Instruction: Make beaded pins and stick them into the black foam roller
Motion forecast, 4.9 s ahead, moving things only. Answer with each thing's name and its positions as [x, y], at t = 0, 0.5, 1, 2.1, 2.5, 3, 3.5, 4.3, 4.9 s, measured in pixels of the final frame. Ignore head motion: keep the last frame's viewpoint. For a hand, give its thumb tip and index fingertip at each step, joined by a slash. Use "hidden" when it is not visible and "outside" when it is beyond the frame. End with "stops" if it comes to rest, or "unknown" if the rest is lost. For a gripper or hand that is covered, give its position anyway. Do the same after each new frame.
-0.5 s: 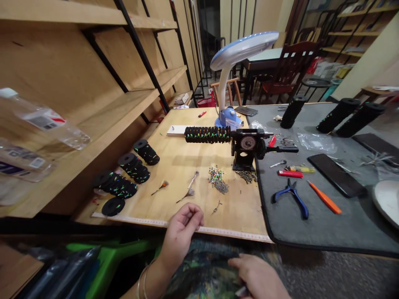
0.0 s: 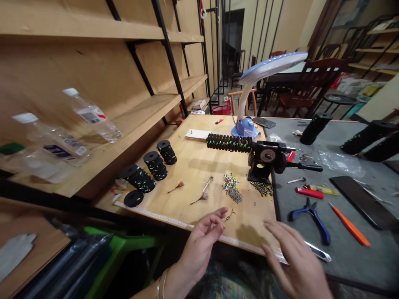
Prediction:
thin clear line with small metal sleeve: [224, 220] [203, 226] [193, 231] [193, 228] [194, 228] [208, 233] [211, 234] [218, 232] [219, 228]
left hand: [223, 225]/[221, 230] [199, 213]/[201, 218] [178, 233]/[181, 236] [186, 249]/[190, 233] [187, 248]/[191, 227] [189, 245]/[192, 227] [188, 245]/[191, 228] [205, 243]/[211, 227] [213, 230]/[213, 236]
right hand: [266, 246]/[262, 226] [205, 227]/[208, 236] [204, 231]/[206, 240] [204, 230]/[201, 237] [205, 229]/[205, 236] [223, 232]/[227, 242] [229, 232]/[231, 242] [228, 233]/[228, 242] [230, 233]/[225, 235]

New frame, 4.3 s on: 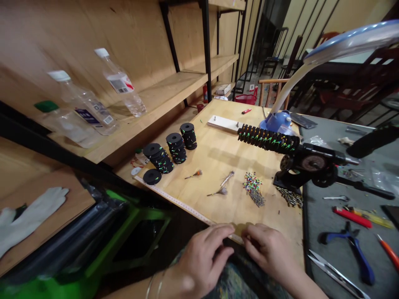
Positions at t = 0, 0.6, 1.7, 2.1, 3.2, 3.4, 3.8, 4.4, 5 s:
thin clear line with small metal sleeve: [238, 235] [241, 232] [242, 227] [241, 226] [246, 224] [246, 224] [244, 222] [254, 223] [264, 222]
left hand: [224, 245]/[233, 229] [233, 232]/[234, 239] [232, 228]/[231, 236] [237, 231]/[236, 237] [232, 222]/[229, 230] [233, 224]/[230, 231] [230, 221]/[229, 228] [250, 229]/[252, 223] [257, 228]/[257, 235]
right hand: [248, 238]/[247, 248] [252, 242]/[247, 241] [251, 229]/[249, 235] [245, 229]/[240, 232] [251, 226]/[248, 227] [249, 226]/[245, 225] [252, 226]/[251, 220] [260, 221]/[259, 226] [269, 219]/[271, 227]

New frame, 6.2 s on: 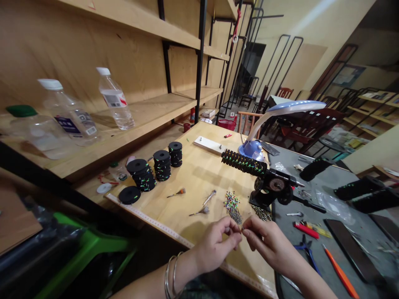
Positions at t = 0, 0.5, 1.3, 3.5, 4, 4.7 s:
black winder crank handle: [314, 207] [314, 207] [314, 207] hidden [310, 194] [295, 191]
left hand: [241, 233]/[239, 236] [240, 234]/[236, 239] [233, 232]/[230, 239] unknown

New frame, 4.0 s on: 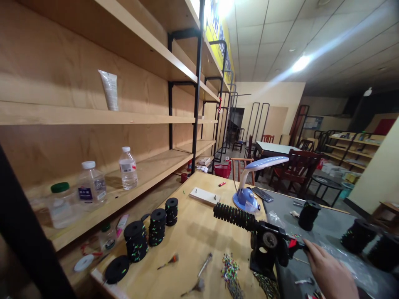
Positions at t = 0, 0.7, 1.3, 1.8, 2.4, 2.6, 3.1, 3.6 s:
black winder crank handle: [304, 247] [293, 243] hidden hidden [293, 265] stops
thin clear line with small metal sleeve: hidden hidden [230, 225] [226, 229] [225, 226] [225, 225] [228, 215] [220, 212]
right hand: [311, 252]/[303, 240] [296, 250]/[289, 251] unknown

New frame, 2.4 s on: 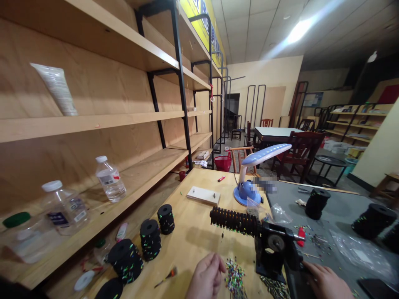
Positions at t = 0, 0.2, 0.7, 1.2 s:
thin clear line with small metal sleeve: [223, 236] [222, 236] [222, 230] [213, 225]
left hand: [218, 250]/[222, 269] [216, 259]/[221, 278] [213, 240]/[224, 248] [207, 222]/[211, 238]

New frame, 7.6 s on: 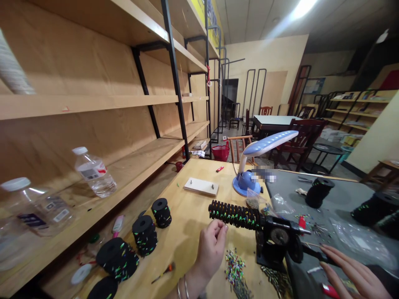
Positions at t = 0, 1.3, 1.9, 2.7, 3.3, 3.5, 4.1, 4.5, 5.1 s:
black winder crank handle: [320, 256] [328, 261] [328, 261] hidden hidden hidden hidden hidden hidden
small beaded wire pin: hidden hidden [234, 231] [229, 226] [227, 226] [227, 226] [226, 225] [228, 224] [234, 225]
right hand: [324, 268]/[318, 249] [250, 266]/[248, 273] [237, 240]/[235, 238] [231, 230]/[231, 227] [230, 229]/[230, 227] [230, 228]/[229, 226] [228, 227]/[228, 225] [230, 226]/[230, 223] [235, 226]/[237, 220]

